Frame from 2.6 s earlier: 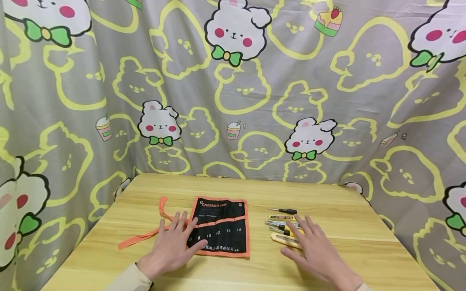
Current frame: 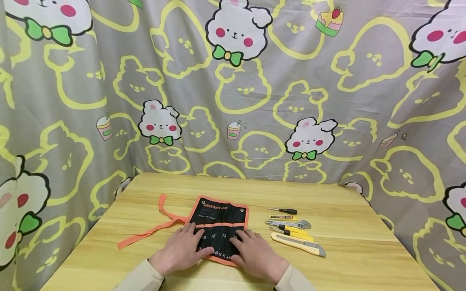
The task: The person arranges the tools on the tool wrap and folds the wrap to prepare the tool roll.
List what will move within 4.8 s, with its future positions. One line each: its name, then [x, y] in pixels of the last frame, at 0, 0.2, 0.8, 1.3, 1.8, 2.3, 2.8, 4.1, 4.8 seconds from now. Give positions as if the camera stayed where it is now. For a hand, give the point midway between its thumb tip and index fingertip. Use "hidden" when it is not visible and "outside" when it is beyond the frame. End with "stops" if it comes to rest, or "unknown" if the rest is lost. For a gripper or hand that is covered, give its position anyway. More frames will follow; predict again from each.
left hand: [207, 242] [210, 246] [209, 247] [209, 249] [211, 252] [212, 254] stops
right hand: [229, 251] [233, 247] [231, 256] [235, 245] [238, 246] [237, 244] [238, 249] stops

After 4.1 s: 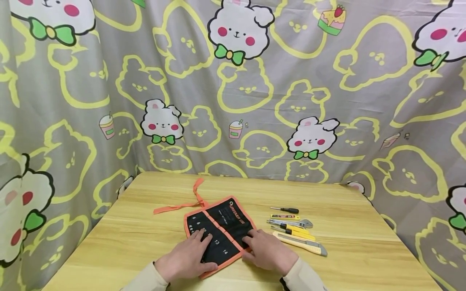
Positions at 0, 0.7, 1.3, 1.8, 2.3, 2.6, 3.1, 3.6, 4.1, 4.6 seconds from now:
right hand: [241, 251] [241, 249] [240, 246] [241, 252] [239, 251] [238, 252] [239, 252] [244, 248] [271, 240] [303, 246]

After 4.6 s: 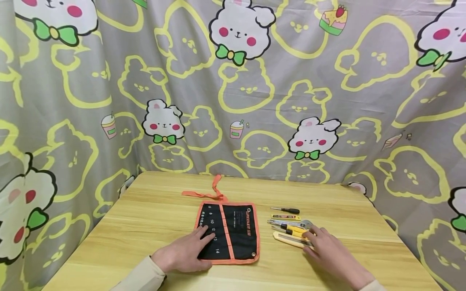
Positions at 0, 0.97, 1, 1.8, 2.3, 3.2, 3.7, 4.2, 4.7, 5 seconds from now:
cream and gray utility knife: [296, 242] [300, 248] [300, 248] [289, 248] [278, 247] [261, 254] [257, 255] [247, 256] stops
right hand: [304, 246] [310, 256] [310, 256] [302, 251] [290, 249] [274, 253] [268, 256] [258, 258] [255, 259] [262, 258]

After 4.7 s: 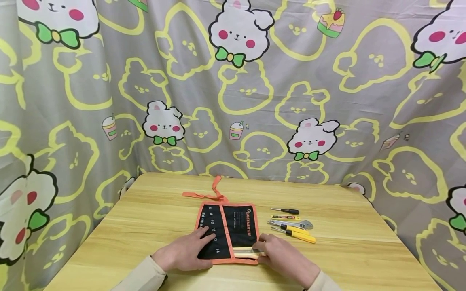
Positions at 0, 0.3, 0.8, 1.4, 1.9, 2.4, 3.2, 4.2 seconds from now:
right hand: [255, 260] [262, 258] [266, 257] [260, 255] [259, 258] [258, 256] [251, 257] [247, 257]

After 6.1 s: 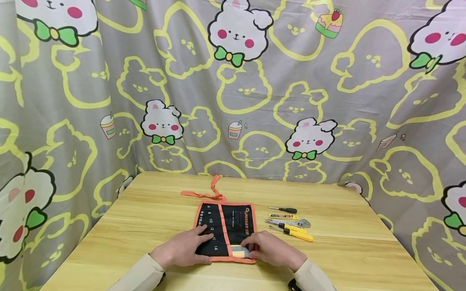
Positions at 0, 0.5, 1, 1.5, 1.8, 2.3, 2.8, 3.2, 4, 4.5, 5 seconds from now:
right hand: [243, 254] [241, 254] [240, 254] [238, 255] [238, 255] [237, 255] [248, 242] [271, 233] [302, 240] stops

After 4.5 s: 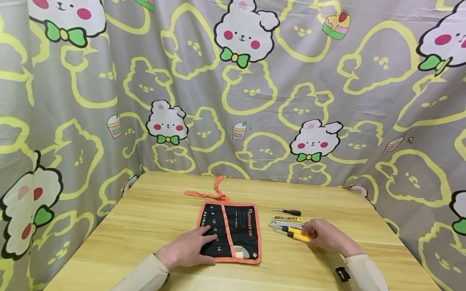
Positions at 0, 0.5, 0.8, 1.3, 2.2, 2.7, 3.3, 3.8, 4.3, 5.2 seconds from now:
yellow-handled screwdriver: [297, 236] [295, 238] [290, 236] [288, 238] [280, 232] [272, 236] [264, 240] [256, 242] [255, 242] [249, 242]
right hand: [307, 244] [305, 242] [301, 239] [297, 243] [289, 236] [283, 239] [274, 243] [265, 244] [263, 243] [257, 244]

